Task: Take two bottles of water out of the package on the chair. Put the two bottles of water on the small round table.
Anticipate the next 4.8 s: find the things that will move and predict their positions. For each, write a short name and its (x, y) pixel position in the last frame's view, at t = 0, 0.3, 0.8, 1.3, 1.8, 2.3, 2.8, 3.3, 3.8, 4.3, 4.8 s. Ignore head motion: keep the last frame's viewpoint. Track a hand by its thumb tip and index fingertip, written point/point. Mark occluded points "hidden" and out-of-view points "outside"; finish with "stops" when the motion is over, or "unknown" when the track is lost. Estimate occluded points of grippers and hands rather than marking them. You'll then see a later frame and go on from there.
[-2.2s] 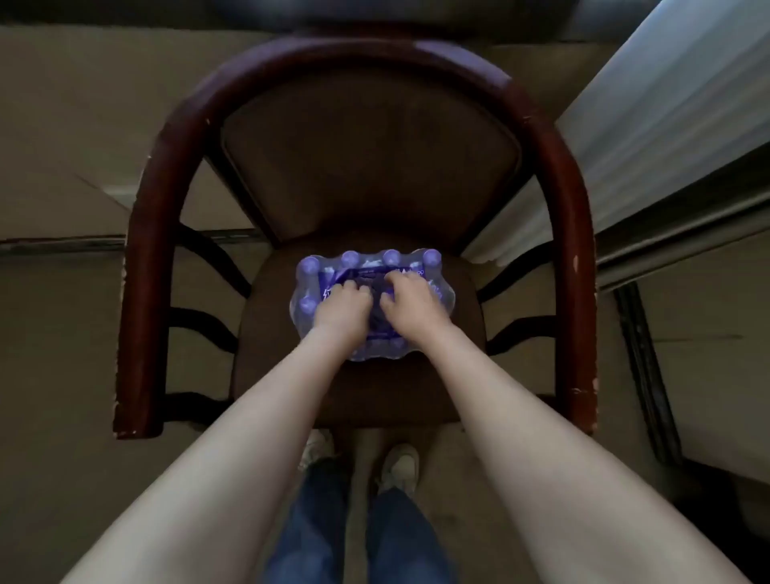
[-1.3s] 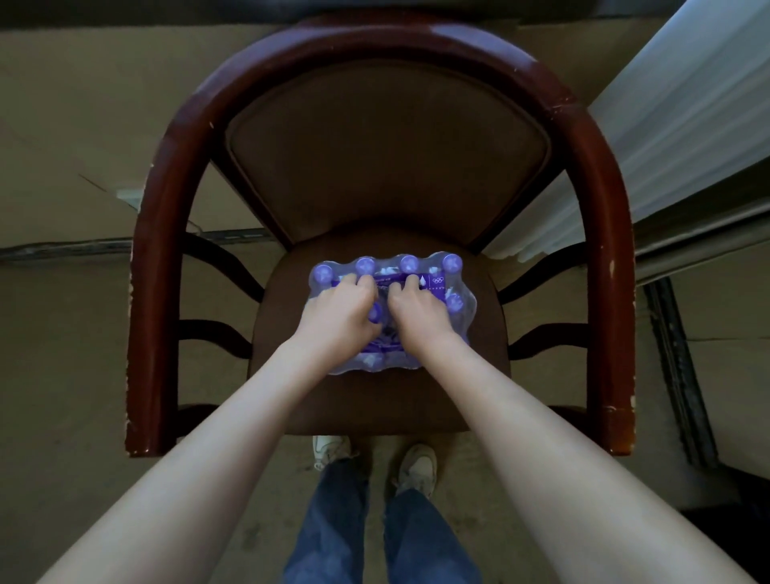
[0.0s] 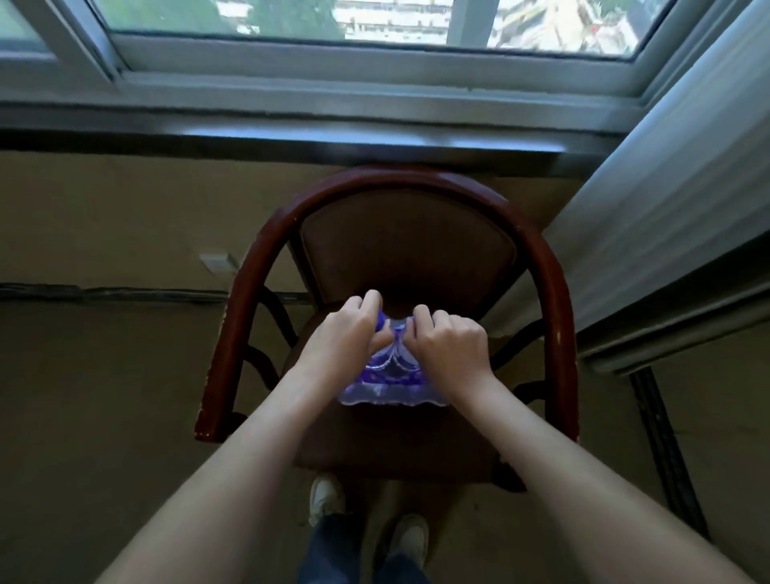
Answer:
water bottle with purple cap and label: (380, 349) (314, 377) outside outside outside outside outside outside outside outside outside
water bottle with purple cap and label: (410, 352) (356, 377) outside outside outside outside outside outside outside outside outside
left hand: (395, 321)/(381, 311) (322, 331)/(297, 331) outside outside outside outside outside outside outside outside outside
right hand: (412, 314)/(426, 330) (336, 321)/(363, 334) outside outside outside outside outside outside outside outside outside

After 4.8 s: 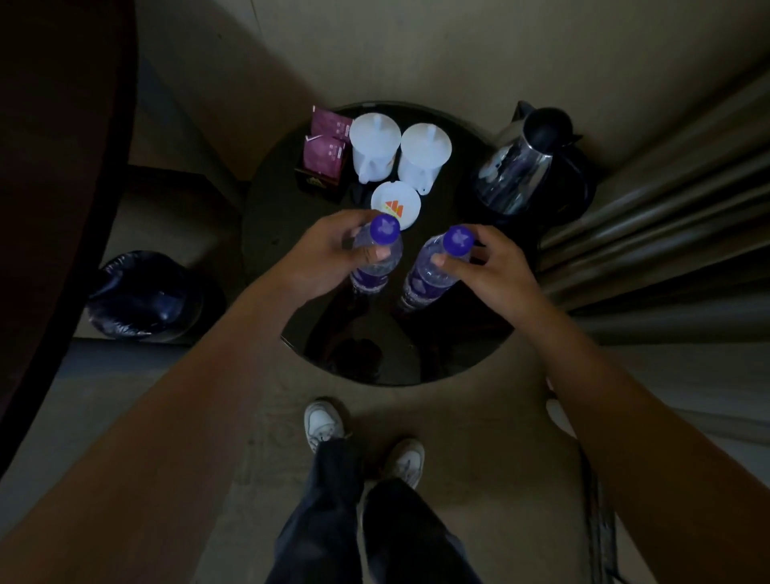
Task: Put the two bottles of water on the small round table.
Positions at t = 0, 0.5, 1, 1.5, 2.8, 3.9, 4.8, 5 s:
water bottle with purple cap and label: (374, 260) (383, 269) (382, 266) (390, 189) (380, 23) (371, 46) stops
water bottle with purple cap and label: (432, 271) (450, 278) (444, 274) (452, 261) outside (413, 46) (405, 33) (403, 31)
left hand: (387, 250)/(390, 220) (411, 257)/(394, 227) (410, 269)/(406, 225) (406, 175)/(400, 142) (400, 1)/outside (388, 36)/(392, 25) (381, 30)/(390, 12) (382, 30)/(385, 15)
right hand: (433, 258)/(445, 233) (442, 257)/(446, 233) (417, 272)/(441, 231) (421, 278)/(440, 240) outside (397, 65)/(406, 58) (392, 48)/(409, 39) (394, 50)/(407, 38)

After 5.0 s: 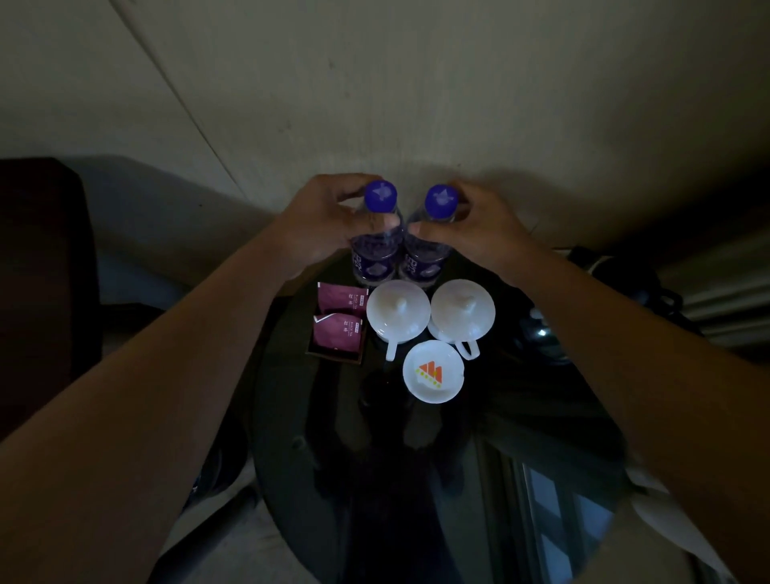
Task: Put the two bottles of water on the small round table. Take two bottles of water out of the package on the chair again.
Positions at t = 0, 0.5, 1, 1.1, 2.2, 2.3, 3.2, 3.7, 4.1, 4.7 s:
left hand: (395, 221)/(393, 193) (406, 214)/(382, 197) (406, 214)/(373, 187) (407, 215)/(373, 181) unknown
right hand: (410, 230)/(422, 206) (414, 232)/(431, 200) (414, 225)/(428, 186) (420, 215)/(435, 174) unknown

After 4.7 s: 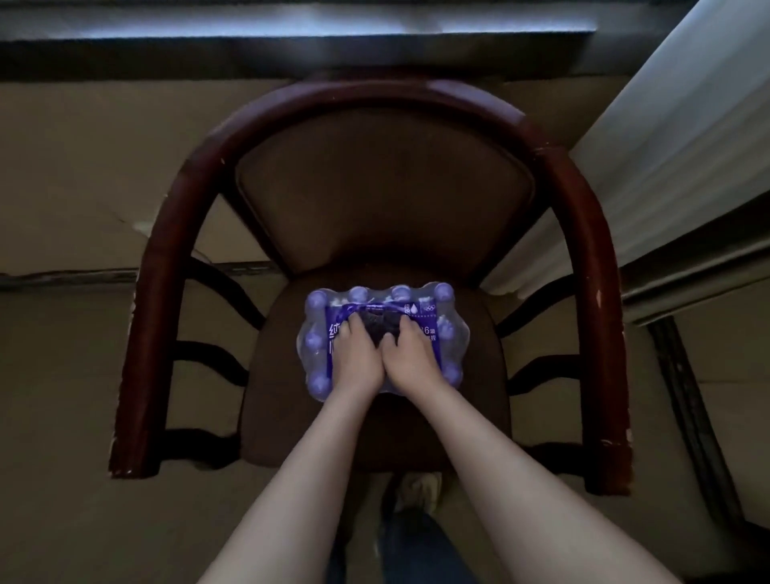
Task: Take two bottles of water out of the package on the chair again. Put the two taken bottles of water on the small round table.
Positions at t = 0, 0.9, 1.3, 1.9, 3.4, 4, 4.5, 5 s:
left hand: (374, 331)/(360, 313) (365, 334)/(370, 315) (366, 336)/(370, 328) (368, 356)/(365, 334) outside unknown
right hand: (387, 333)/(391, 320) (375, 329)/(360, 313) (371, 313)/(393, 305) (388, 331)/(396, 324) outside unknown

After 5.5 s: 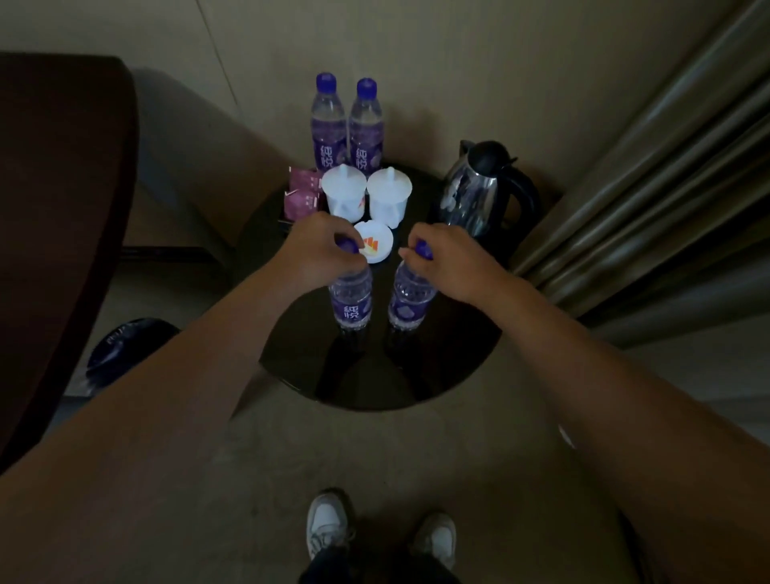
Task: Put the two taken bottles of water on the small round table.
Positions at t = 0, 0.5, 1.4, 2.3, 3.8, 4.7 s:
water bottle with purple cap and label: (350, 289) (349, 289) (352, 272) (422, 34) (405, 129) (402, 129)
water bottle with purple cap and label: (413, 289) (411, 288) (409, 286) (485, 29) (437, 132) (436, 133)
left hand: (363, 261)/(363, 247) (364, 270)/(356, 248) (375, 270)/(369, 241) (437, 18)/outside (418, 121)/(396, 102) (411, 117)/(400, 105)
right hand: (402, 252)/(415, 254) (401, 270)/(423, 251) (397, 293)/(411, 260) (477, 24)/outside (425, 127)/(431, 114) (426, 134)/(432, 120)

